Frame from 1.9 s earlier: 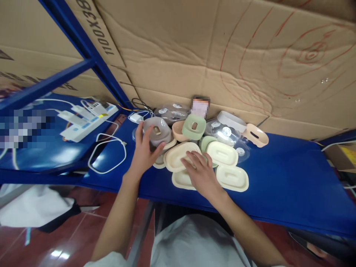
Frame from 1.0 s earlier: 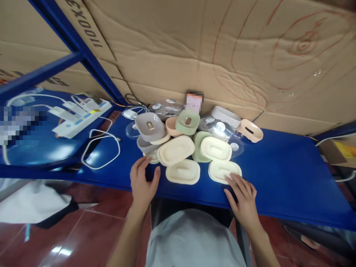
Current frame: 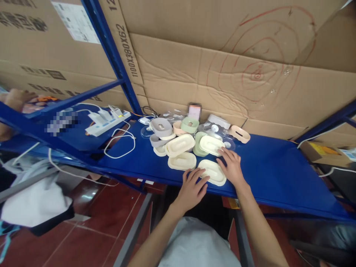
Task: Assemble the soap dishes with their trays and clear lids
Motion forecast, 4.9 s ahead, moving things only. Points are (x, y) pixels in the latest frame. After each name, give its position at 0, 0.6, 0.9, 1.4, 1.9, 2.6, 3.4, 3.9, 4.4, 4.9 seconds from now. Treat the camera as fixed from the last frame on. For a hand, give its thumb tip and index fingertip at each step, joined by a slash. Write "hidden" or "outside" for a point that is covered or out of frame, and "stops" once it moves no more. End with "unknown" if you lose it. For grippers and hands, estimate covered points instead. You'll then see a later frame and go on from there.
cream soap tray: (212, 172) (212, 172) (213, 173) (213, 173) (213, 180) hidden hidden hidden hidden hidden
cream soap tray: (212, 145) (212, 145) (212, 145) (239, 163) (235, 162) stops
green soap dish: (199, 143) (199, 143) (199, 143) (204, 144) (216, 166) (211, 167) (209, 165) (209, 167) (208, 164) (208, 164)
clear lid with sticker: (214, 130) (214, 130) (214, 130) (214, 130) (214, 130) (214, 130) (214, 130) (214, 130) (214, 130) (209, 160)
left hand: (205, 184)/(210, 179) (207, 184)/(211, 178) (203, 161)/(208, 157) (204, 155)/(208, 152) (202, 172)/(211, 166) (204, 177)/(205, 169) (202, 175)/(204, 170) (203, 174)/(204, 171) (203, 173)/(203, 169) (203, 173)/(201, 159)
right hand: (219, 158)/(218, 151) (227, 162)/(222, 154) (216, 154)/(215, 150) (244, 176)/(243, 171) (220, 178)/(218, 168) (212, 181)/(205, 172) (211, 177)/(204, 170) (223, 152)/(222, 142) (221, 153)/(220, 144) (214, 167)/(210, 156)

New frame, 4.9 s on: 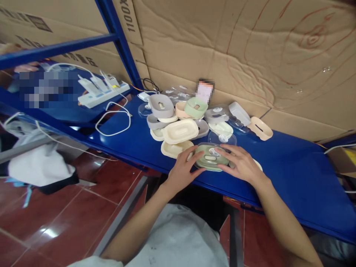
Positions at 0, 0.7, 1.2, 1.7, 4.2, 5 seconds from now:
cream soap tray: (257, 165) (257, 165) (257, 165) (257, 165) (257, 165) (208, 170)
cream soap tray: (175, 149) (175, 149) (175, 149) (175, 149) (175, 149) (197, 158)
green soap dish: (211, 158) (209, 159) (210, 159) (277, 156) (268, 158) (272, 160)
clear lid with sticker: (213, 154) (210, 157) (212, 157) (284, 154) (273, 156) (277, 157)
left hand: (204, 168)/(204, 151) (201, 169)/(203, 156) (201, 168)/(207, 156) (196, 184)/(204, 184) (131, 160)/(157, 145) (185, 168)/(187, 165)
right hand: (219, 163)/(215, 149) (214, 175)/(216, 155) (214, 175)/(218, 158) (267, 168)/(293, 160) (259, 177)/(272, 165) (212, 181)/(210, 167)

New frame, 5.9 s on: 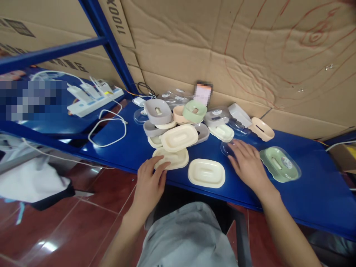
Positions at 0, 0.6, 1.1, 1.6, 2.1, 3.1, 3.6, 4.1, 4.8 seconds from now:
cream soap tray: (171, 157) (175, 157) (172, 157) (172, 157) (172, 157) (173, 157) (190, 169) (197, 172) (200, 169)
cream soap tray: (180, 138) (180, 138) (180, 138) (180, 138) (180, 138) (180, 138) (180, 138) (199, 137) (214, 146)
grey soap dish: (202, 132) (210, 153) (206, 171) (206, 174) (206, 174) (249, 195) (317, 191) (315, 181) (315, 181)
clear lid with sticker: (232, 149) (236, 148) (236, 148) (231, 153) (207, 171) (252, 192) (319, 188) (320, 178) (320, 178)
left hand: (167, 171)/(171, 166) (182, 164)/(184, 151) (194, 186)/(198, 179) (194, 185)/(198, 176) (194, 186)/(195, 165) (174, 171)/(176, 164) (183, 181)/(188, 180) (187, 183)/(192, 183) (193, 181)/(197, 179)
right hand: (229, 156)/(226, 144) (221, 163)/(216, 159) (214, 191)/(205, 185) (235, 167)/(236, 152) (218, 189)/(208, 177) (250, 211)/(255, 197) (307, 195)/(327, 187) (211, 151)/(207, 142) (212, 143)/(214, 140)

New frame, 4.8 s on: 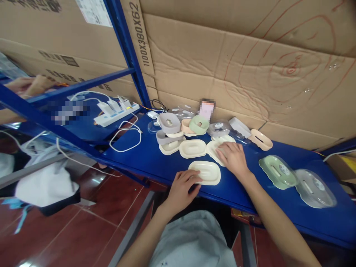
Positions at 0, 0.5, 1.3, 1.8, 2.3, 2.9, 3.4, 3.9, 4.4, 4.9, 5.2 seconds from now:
green soap dish: (199, 125) (201, 136) (204, 176) (204, 176) (204, 173) (204, 174) (212, 176) (243, 164) (245, 153) (262, 177) (267, 170)
clear lid with sticker: (219, 127) (219, 127) (219, 127) (218, 127) (220, 133) (206, 172) (215, 174) (247, 162) (249, 151) (267, 175) (272, 169)
left hand: (198, 183)/(202, 181) (194, 187)/(196, 184) (194, 184)/(195, 180) (194, 185)/(195, 180) (195, 183)/(195, 175) (197, 186)/(195, 170) (196, 185)/(194, 167) (194, 181)/(198, 171) (195, 181)/(199, 176) stops
right hand: (215, 150)/(217, 147) (205, 153)/(202, 142) (209, 197)/(203, 184) (221, 137)/(218, 128) (224, 148)/(223, 136) (212, 190)/(209, 177) (223, 193)/(219, 179) (247, 175)/(249, 163) (251, 167)/(256, 154) (259, 184)/(274, 182) (264, 175)/(277, 173)

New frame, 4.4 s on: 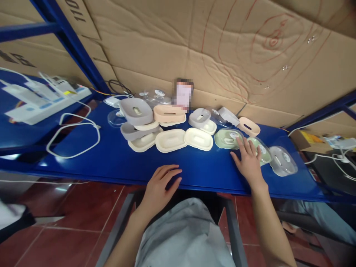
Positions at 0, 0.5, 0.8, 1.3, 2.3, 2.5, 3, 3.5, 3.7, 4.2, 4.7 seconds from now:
cream soap tray: (199, 139) (199, 139) (199, 139) (199, 139) (198, 163) (199, 167) (191, 165) hidden hidden hidden hidden
cream soap tray: (207, 128) (207, 128) (207, 128) (207, 128) (207, 128) (207, 128) (206, 150) (202, 143) stops
green soap dish: (228, 139) (244, 159) (248, 152) (254, 152) stops
grey soap dish: (200, 118) (200, 118) (200, 118) (200, 118) (200, 118) (200, 118) (202, 138) (184, 165) (181, 167) stops
clear lid with sticker: (231, 136) (248, 157) (252, 150) (258, 150) stops
clear lid with sticker: (220, 119) (220, 119) (220, 119) (220, 119) (220, 119) (220, 119) (220, 119) (220, 119) (220, 119) (202, 126) (184, 155)
left hand: (179, 177)/(182, 172) (180, 176)/(183, 171) (179, 177)/(184, 173) (179, 177)/(184, 173) (190, 173)/(192, 170) (189, 176)/(190, 175) (188, 178)/(187, 159) (181, 185)/(183, 164) (179, 184)/(179, 161) (178, 183)/(176, 159) (179, 184)/(169, 153)
right hand: (233, 151)/(238, 138) (241, 167)/(254, 162) (245, 157)/(256, 154) (228, 124)/(229, 115) (208, 140)/(206, 139) (213, 134)/(209, 126) (201, 147)/(197, 140) (190, 184)/(179, 178) (206, 144)/(199, 134) (203, 131)/(203, 122) (198, 169)/(192, 151)

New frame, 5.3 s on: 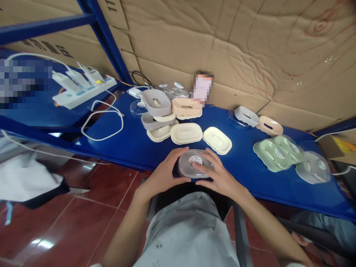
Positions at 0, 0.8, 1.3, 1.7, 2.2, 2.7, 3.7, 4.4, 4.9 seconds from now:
grey soap dish: (196, 165) (299, 135) (292, 134) stops
peach soap dish: (270, 126) (270, 126) (270, 120) (271, 115) (218, 132) (215, 145) (214, 145) (213, 137) (213, 139)
pale lavender soap dish: (246, 116) (246, 116) (246, 116) (246, 116) (246, 116) (240, 110) (233, 104) stops
clear lid with sticker: (196, 161) (301, 133) (296, 130) stops
clear lid with sticker: (238, 119) (238, 119) (238, 119) (238, 119) (238, 119) (236, 117) (231, 120) (215, 126) (214, 129)
left hand: (191, 178)/(188, 148) (190, 172)/(193, 156) (191, 170)/(195, 158) (193, 167)/(195, 159) (204, 145)/(216, 134) (205, 155)/(204, 148) (204, 153)/(205, 147) (204, 146)/(211, 134) (203, 143)/(210, 134)
right hand: (198, 181)/(192, 163) (299, 136)/(307, 130) unknown

